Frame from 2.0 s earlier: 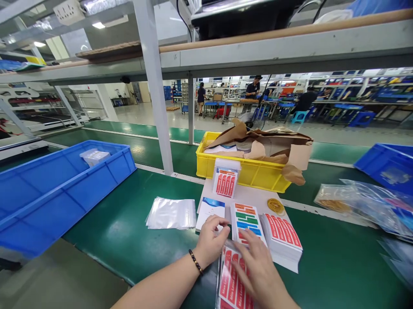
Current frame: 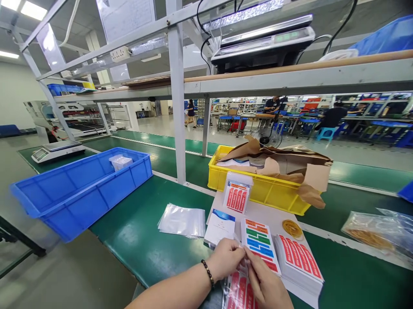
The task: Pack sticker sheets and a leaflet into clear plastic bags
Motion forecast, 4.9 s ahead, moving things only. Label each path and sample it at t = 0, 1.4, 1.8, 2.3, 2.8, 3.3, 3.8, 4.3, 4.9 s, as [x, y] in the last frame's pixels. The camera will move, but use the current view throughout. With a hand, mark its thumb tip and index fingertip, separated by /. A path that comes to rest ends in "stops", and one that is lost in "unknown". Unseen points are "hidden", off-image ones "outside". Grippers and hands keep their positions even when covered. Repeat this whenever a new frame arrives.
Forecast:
clear plastic bag: [229, 264] [223, 264] [223, 265] [236, 275] [239, 291] [240, 296] outside stops
white and blue leaflet: [220, 227] [220, 227] [220, 227] [220, 227] [220, 227] [220, 227] [239, 232] [255, 280] [258, 274]
multicolour sticker sheet: [259, 244] [259, 244] [259, 244] [259, 244] [259, 244] [259, 244] [259, 244] [259, 244] [258, 235]
left hand: [247, 248]/[247, 261] [245, 261]/[253, 263] [248, 260]/[249, 268] [244, 262]/[244, 272] [249, 273]/[253, 269] outside [226, 228]/[253, 251] [248, 259]/[256, 264] [249, 259]/[257, 268]
right hand: [249, 268]/[241, 250] [251, 266]/[244, 256] [249, 264]/[245, 262] [254, 258]/[254, 250] [256, 279]/[255, 286] [227, 245]/[223, 230] [250, 243]/[242, 235] [266, 231]/[265, 224] [268, 234]/[269, 228]

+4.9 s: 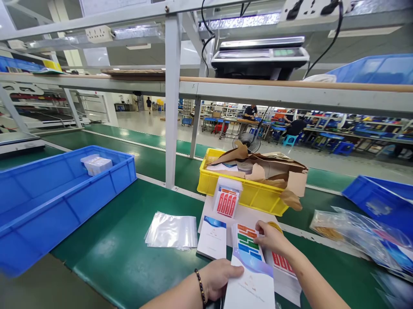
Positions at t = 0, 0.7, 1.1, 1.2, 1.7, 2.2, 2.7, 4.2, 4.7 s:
white and blue leaflet: [250, 282] [248, 293] [242, 304] hidden hidden hidden hidden hidden hidden
multicolour sticker sheet: [249, 242] [249, 270] [248, 290] [247, 285] [248, 288] [247, 285] [241, 275] [247, 268] [274, 237]
red sticker sheet: [283, 262] [283, 262] [283, 262] [283, 262] [283, 262] [282, 256] [286, 247] [251, 305] [271, 253]
left hand: [245, 271]/[251, 278] [243, 270]/[251, 278] [242, 262]/[252, 271] [242, 266]/[248, 271] [242, 266]/[248, 269] [241, 265]/[248, 269] [233, 249]/[242, 258] [253, 288]/[256, 283] [244, 291]/[247, 296]

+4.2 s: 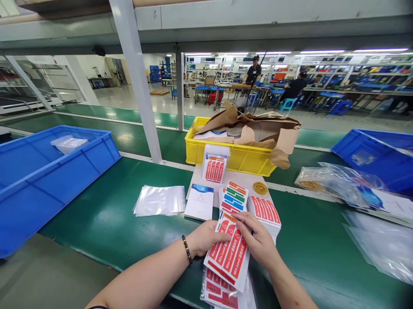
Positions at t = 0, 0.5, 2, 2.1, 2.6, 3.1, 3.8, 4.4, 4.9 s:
clear plastic bag: [229, 291] [227, 273] [226, 265] [226, 265] [225, 269] [223, 272] [225, 267] stops
multicolour sticker sheet: [226, 222] [255, 192] hidden hidden hidden hidden hidden hidden hidden
red sticker sheet: [229, 251] [253, 207] [225, 268] [224, 268] [224, 270] [223, 273] [225, 268] stops
clear plastic bag: hidden [160, 200] [160, 200] [160, 200] [160, 200] [160, 200] [160, 200] [161, 199] [203, 244]
pile of empty clear bags: [159, 201] [159, 201] [159, 201] [159, 201] [159, 201] [159, 201] [159, 201] [161, 201] [158, 209]
left hand: [232, 237]/[237, 233] [225, 240]/[229, 243] [225, 225]/[223, 227] [224, 225]/[223, 227] [227, 229]/[226, 230] [209, 204]/[214, 204] [176, 194]/[177, 199] [166, 206]/[163, 209] [210, 234]/[206, 239]
right hand: [239, 223]/[233, 215] [269, 208]/[269, 205] [235, 230]/[230, 223] [234, 229]/[233, 231] [229, 229]/[229, 235] [211, 261]/[209, 231] [211, 266]/[208, 235] [227, 231]/[222, 231] [224, 226]/[216, 216]

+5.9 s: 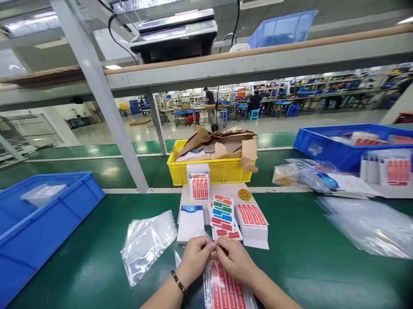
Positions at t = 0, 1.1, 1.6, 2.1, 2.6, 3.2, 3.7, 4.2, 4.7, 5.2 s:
clear plastic bag: [218, 273] [224, 280] [218, 282] [210, 294] [215, 293] stops
white and blue leaflet: [191, 222] [191, 222] [191, 222] [190, 221] [212, 239] [218, 253] [219, 273] hidden hidden hidden
multicolour sticker sheet: [223, 212] [223, 212] [223, 212] [223, 212] [222, 209] [237, 199] [219, 249] stops
left hand: [215, 243]/[212, 255] [214, 256]/[212, 258] [220, 279]/[225, 283] [215, 274]/[224, 281] [203, 234]/[211, 231] [210, 242]/[218, 243] [209, 238]/[217, 239] stops
right hand: [218, 246]/[219, 257] [222, 250]/[228, 261] [216, 234]/[209, 232] [196, 230]/[193, 233] [221, 212]/[218, 209] [243, 193]/[241, 198] [238, 213]/[236, 213] [237, 208]/[241, 199] [243, 219]/[251, 216] [245, 222]/[257, 225]

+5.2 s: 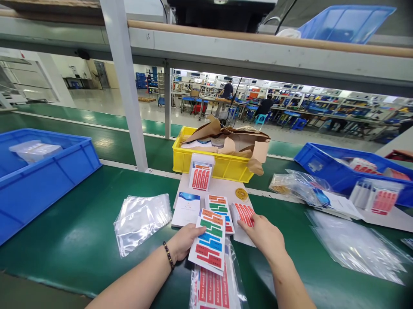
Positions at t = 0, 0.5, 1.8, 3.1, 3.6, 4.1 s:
clear plastic bag: [217, 282] [217, 282] [217, 282] [217, 282] [217, 282] [215, 273]
multicolour sticker sheet: [210, 239] [210, 240] [209, 240] [199, 249] [211, 215] [232, 201]
red sticker sheet: [245, 215] [245, 215] [246, 214] [206, 222] [211, 233] [224, 217]
left hand: [208, 228]/[213, 230] [208, 228]/[213, 230] [208, 228]/[213, 230] [205, 222]/[210, 220] [209, 228]/[213, 227] [213, 243]/[217, 245]
right hand: [242, 219]/[251, 224] [257, 216]/[264, 216] [252, 228]/[248, 221] [209, 246]/[201, 241] [224, 224]/[222, 214] [237, 215]/[236, 209]

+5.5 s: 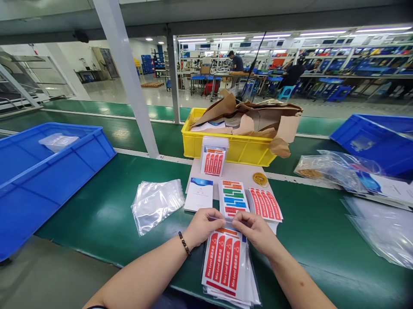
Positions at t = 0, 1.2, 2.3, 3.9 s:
clear plastic bag: [225, 258] [219, 301] [226, 270] [215, 154]
red sticker sheet: [223, 261] [217, 305] [224, 274] [214, 160]
stack of bagged sticker sets: [229, 276] outside [233, 294] [215, 152]
left hand: [226, 222]/[225, 224] outside [209, 267]/[200, 230] [210, 141]/[204, 138]
right hand: [232, 221]/[235, 228] [228, 254]/[223, 241] unknown

